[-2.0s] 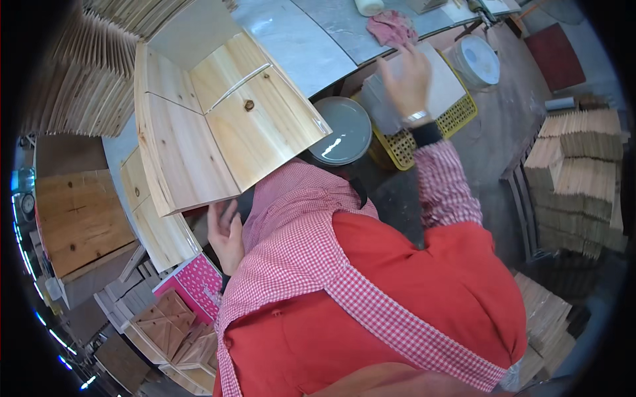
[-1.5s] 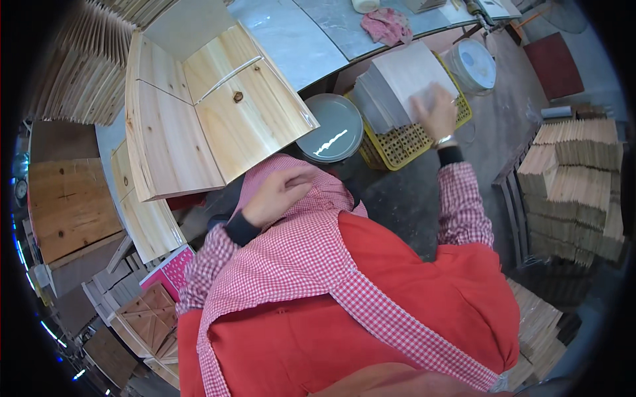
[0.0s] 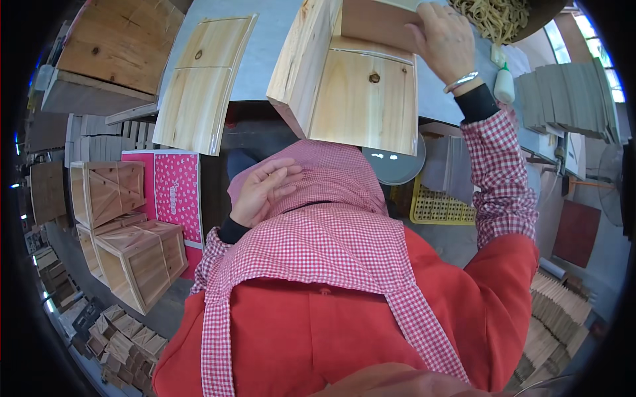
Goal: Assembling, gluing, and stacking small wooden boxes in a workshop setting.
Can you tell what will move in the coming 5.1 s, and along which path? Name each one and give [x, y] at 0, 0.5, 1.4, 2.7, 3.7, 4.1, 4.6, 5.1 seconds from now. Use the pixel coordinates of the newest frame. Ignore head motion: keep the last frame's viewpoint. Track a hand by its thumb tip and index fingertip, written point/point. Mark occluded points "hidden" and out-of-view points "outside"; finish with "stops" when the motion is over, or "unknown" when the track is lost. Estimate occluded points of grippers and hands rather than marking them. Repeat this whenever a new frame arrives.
wooden box: [346, 71] [346, 71] [350, 58] [355, 52] [355, 52] [326, 56] [327, 59] [344, 59]
thin square divider board: [381, 24] [374, 47] [371, 28] [382, 25] stops
wooden side panel: hidden hidden hidden hidden [516, 111] [471, 83] [461, 74] [448, 72]
left hand: [281, 170]/[292, 161] [288, 162]/[298, 155] [314, 131]/[303, 131] unknown
right hand: [418, 25]/[426, 16] [412, 51]/[424, 50] [400, 23]/[412, 13] [431, 64]/[444, 32] [490, 160]/[508, 152] [463, 136]/[471, 121] [454, 135]/[458, 124] [436, 147]/[452, 111]

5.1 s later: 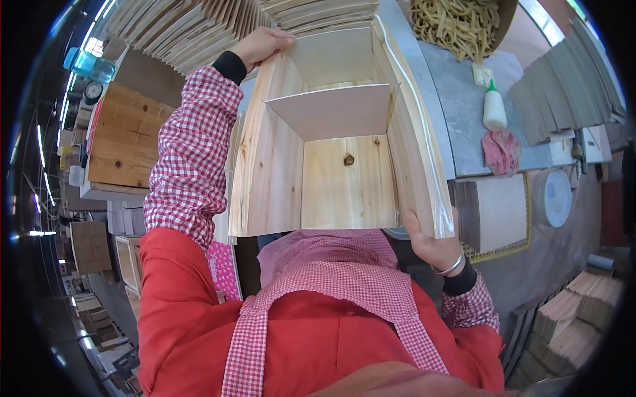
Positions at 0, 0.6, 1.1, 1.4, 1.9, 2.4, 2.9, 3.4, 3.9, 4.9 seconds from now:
wooden box: [328, 137] [336, 138] [336, 144] [337, 146] [335, 149] [341, 153] [340, 151] [358, 138] [342, 143] [333, 170]
wooden side panel: [412, 134] [410, 129] [410, 133] [409, 134] [407, 136] [405, 143] [400, 145] [393, 152] [364, 156] [352, 247]
wooden side panel: [232, 164] [232, 164] [232, 164] [232, 164] [232, 164] [232, 164] [232, 164] [232, 164] [232, 164] [222, 178]
left hand: [290, 44]/[294, 44] [294, 41]/[298, 39] [305, 98]/[312, 82] [312, 89]/[315, 83] [310, 93]/[316, 87] [309, 81]/[303, 86] [310, 84]/[303, 89] [255, 38]/[270, 36] [267, 59]/[297, 59] [208, 213]/[211, 205]
right hand: [412, 217]/[424, 176] [403, 210]/[407, 199] [406, 213]/[410, 194] [405, 214]/[411, 192] [407, 211]/[410, 195] [412, 207]/[419, 187] [412, 205]/[419, 184] [444, 185]/[444, 150] [414, 56]/[386, 65] [535, 119]/[521, 104]

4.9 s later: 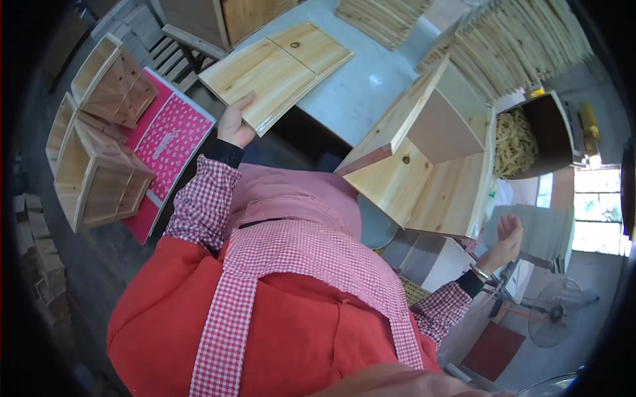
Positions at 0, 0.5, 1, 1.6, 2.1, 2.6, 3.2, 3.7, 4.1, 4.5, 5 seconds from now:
wooden side panel: [276, 75] [486, 76] [499, 129] [459, 138] [449, 149] [456, 155] [460, 154] [451, 142] stops
tan rubber band: hidden hidden hidden hidden hidden hidden hidden hidden [452, 147] [534, 155] [391, 204]
left hand: [249, 91]/[252, 86] [436, 104]/[464, 88] [470, 201]/[492, 186] [398, 162]/[417, 125] [390, 150]/[408, 128] [376, 136]/[396, 117] [358, 137]/[384, 116] [318, 107]/[312, 71] [320, 100]/[321, 74] [429, 95]/[474, 51] [395, 206]/[398, 184]
right hand: [519, 229]/[515, 218] [478, 205]/[515, 166] [492, 205]/[501, 172] [470, 207]/[471, 168] [462, 196]/[463, 165] [448, 207]/[470, 185] [455, 235]/[474, 221] [477, 151]/[479, 152] [467, 161]/[468, 156] [544, 164]/[548, 160] [447, 256]/[454, 248]

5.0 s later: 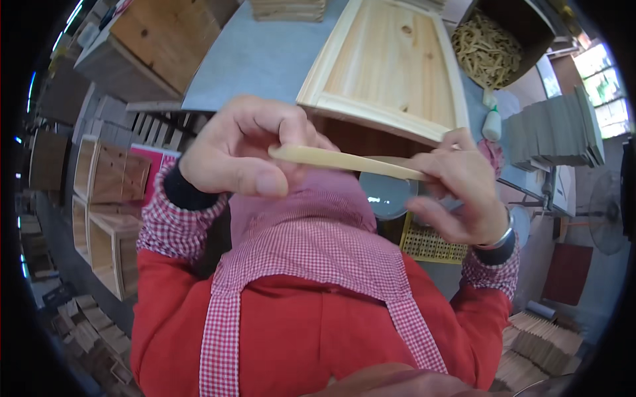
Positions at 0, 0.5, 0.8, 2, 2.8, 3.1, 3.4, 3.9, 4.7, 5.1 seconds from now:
wooden box: [388, 84] [388, 84] [388, 84] [388, 69] [395, 85] [395, 74] stops
tan rubber band: [348, 162] [359, 130] [371, 128] [384, 66] [382, 47] [404, 39] stops
left hand: [322, 161]/[306, 138] [270, 150]/[270, 141] [274, 165]/[283, 153] [469, 157]/[470, 153] [336, 123]/[333, 90] [307, 115]/[318, 86] [302, 118]/[308, 86] [301, 119]/[302, 85] [314, 81]/[311, 27] [261, 95]/[255, 58]
right hand: [420, 191]/[422, 178] [472, 182]/[474, 188] [435, 191]/[437, 185] [462, 50]/[465, 52] [377, 39]/[373, 30] [424, 3]/[430, 7] [477, 57]/[480, 59] [492, 36]/[493, 41] [511, 31]/[512, 35] [492, 40]/[494, 40]

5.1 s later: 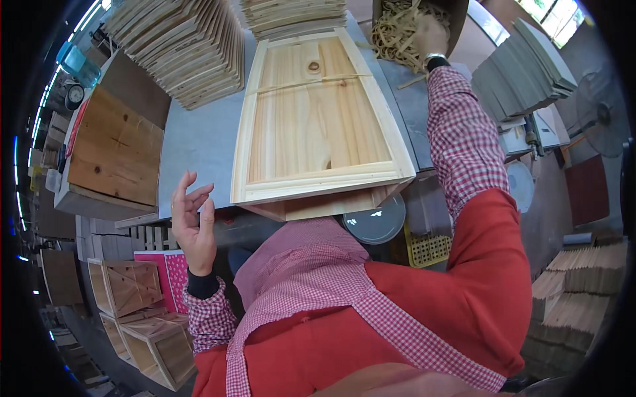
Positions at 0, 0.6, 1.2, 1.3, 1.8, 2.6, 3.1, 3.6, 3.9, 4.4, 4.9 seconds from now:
wooden box: [316, 124] [316, 124] [316, 124] [316, 124] [316, 124] [316, 124] [316, 124] [320, 120] [305, 124] [250, 119] [240, 115]
wooden side panel: [316, 117] [316, 117] [316, 117] [316, 117] [316, 117] [316, 117] [316, 117] [317, 113] [304, 126] [255, 140] [245, 137]
tan rubber band: hidden [417, 45] [321, 230] [315, 248] [308, 202] [280, 183] stops
left hand: [207, 201]/[188, 171] [216, 176]/[199, 149] [307, 205]/[302, 162] [304, 252]/[301, 229] [229, 219]/[220, 216] [257, 223]/[269, 205] [231, 95]/[243, 100] [278, 66]/[280, 84] [254, 61]/[247, 81] [196, 129]/[203, 128] [175, 143]/[192, 143]
right hand: [418, 21]/[421, 20] [421, 42]/[424, 45] [351, 207]/[339, 205] [357, 237]/[352, 231] [454, 185]/[459, 191] [405, 189]/[408, 187] [408, 77]/[401, 74] [359, 47]/[369, 68] [345, 45]/[359, 40] [299, 106]/[323, 70] [284, 114]/[302, 79]

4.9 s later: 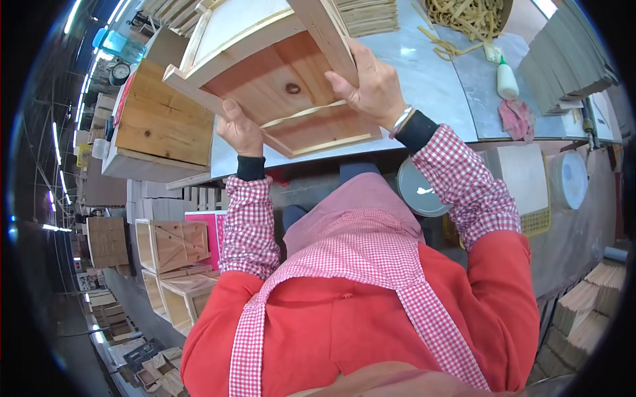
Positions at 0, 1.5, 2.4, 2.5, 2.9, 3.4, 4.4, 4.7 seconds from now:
wooden box: [288, 74] [154, 225] [243, 105] [246, 95] [283, 49] [228, 8] [201, 10] [198, 18]
wooden side panel: [293, 94] [206, 178] [282, 112] [284, 109] [321, 76] [261, 69] [243, 38] [207, 74]
left hand: [223, 107]/[241, 108] [176, 68]/[169, 59] [277, 73]/[284, 90] [281, 74]/[286, 91] [217, 58]/[227, 62] [225, 13]/[239, 16] [189, 37]/[211, 33] [177, 70]/[200, 61]
right hand: [334, 74]/[349, 38] outside outside outside outside/[388, 3] outside outside outside

